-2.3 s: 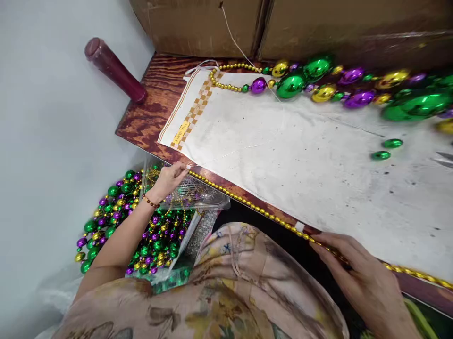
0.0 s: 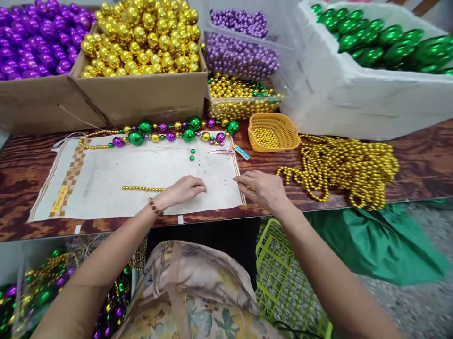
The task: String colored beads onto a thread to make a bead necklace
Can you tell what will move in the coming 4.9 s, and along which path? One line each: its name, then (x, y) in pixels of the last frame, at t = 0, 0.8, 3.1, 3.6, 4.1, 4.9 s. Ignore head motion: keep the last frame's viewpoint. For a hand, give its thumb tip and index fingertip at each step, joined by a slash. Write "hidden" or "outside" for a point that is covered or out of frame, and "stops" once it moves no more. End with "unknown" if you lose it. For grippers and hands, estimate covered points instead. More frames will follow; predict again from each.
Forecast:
short gold bead strand: (150, 189) (129, 191) hidden outside stops
left hand: (208, 187)/(206, 195) (179, 188)/(177, 194) unknown
right hand: (240, 182)/(234, 180) (244, 157)/(238, 157) (316, 113)/(317, 125) (214, 134)/(215, 143) (224, 150)/(224, 146) (245, 146)/(243, 148)

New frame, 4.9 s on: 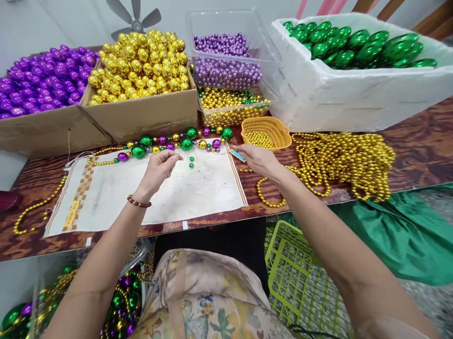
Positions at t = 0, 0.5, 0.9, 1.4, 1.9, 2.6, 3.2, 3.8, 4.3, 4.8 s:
pink thread snips: (217, 162) (217, 167) (198, 178) (178, 175) (213, 164) (213, 167) (220, 169) stops
left hand: (182, 155)/(181, 161) (180, 154)/(179, 161) (166, 153)/(167, 159) (165, 155)/(165, 160) (121, 163)/(125, 167) (81, 272)/(82, 273) (119, 227)/(122, 229) (146, 201)/(149, 196) (178, 159)/(183, 159) (178, 157)/(181, 157)
right hand: (237, 150)/(236, 152) (220, 170)/(219, 167) (201, 179)/(199, 175) (182, 177)/(182, 176) (216, 167)/(219, 166) (210, 169)/(209, 169) (175, 184)/(173, 187) (173, 180)/(173, 183) (255, 175)/(258, 174) (240, 192)/(240, 193)

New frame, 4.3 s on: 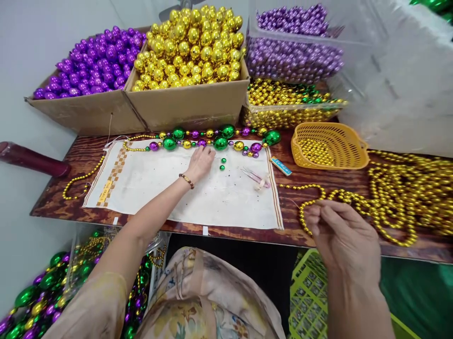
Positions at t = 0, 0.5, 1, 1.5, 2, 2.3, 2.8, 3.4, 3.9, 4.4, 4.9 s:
left hand: (208, 157)/(213, 158) (209, 155)/(211, 155) (230, 183)/(236, 178) (243, 246)/(250, 228) (241, 247)/(249, 230) (242, 247)/(250, 232) stops
right hand: (313, 202)/(318, 202) (284, 216)/(282, 217) (265, 220)/(262, 222) (261, 239)/(257, 243) (255, 243)/(251, 249) (253, 242)/(249, 247) stops

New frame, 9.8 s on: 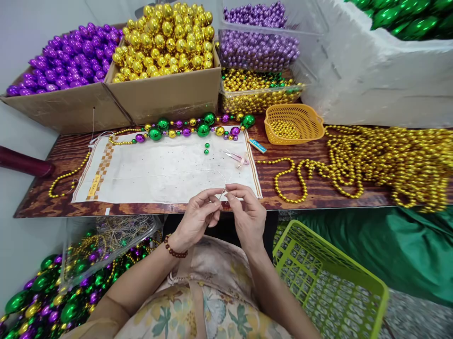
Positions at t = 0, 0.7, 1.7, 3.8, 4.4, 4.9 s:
long beading needle with thread: (224, 194) (223, 195) (221, 196) (228, 203) (211, 178) (260, 176)
left hand: (225, 203)/(225, 191) (224, 203)/(224, 194) (221, 201)/(224, 193) (216, 207)/(224, 204) (102, 119)/(99, 119) unknown
right hand: (230, 194)/(227, 197) (229, 196)/(226, 199) (227, 194)/(223, 198) (235, 213)/(227, 205) (216, 175)/(219, 176) (280, 165)/(289, 168)

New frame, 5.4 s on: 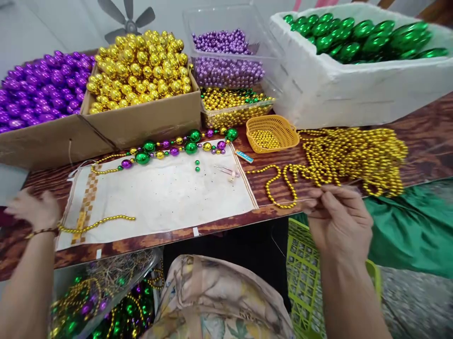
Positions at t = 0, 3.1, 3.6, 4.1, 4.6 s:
long beading needle with thread: (297, 200) (213, 184) (214, 179) (219, 189) (215, 195)
small green bead: (197, 169) (220, 195) (222, 195) (227, 206) (224, 214)
large purple bead: hidden (164, 140) (184, 164) (203, 174) (198, 179)
left hand: (67, 185)/(55, 180) (157, 138)/(154, 131) (187, 167)/(182, 161) (209, 181)/(205, 164) (201, 186)/(198, 170)
right hand: (313, 191)/(322, 190) (220, 198)/(221, 204) (226, 198)/(223, 201) (231, 212)/(227, 214) (228, 220)/(224, 222)

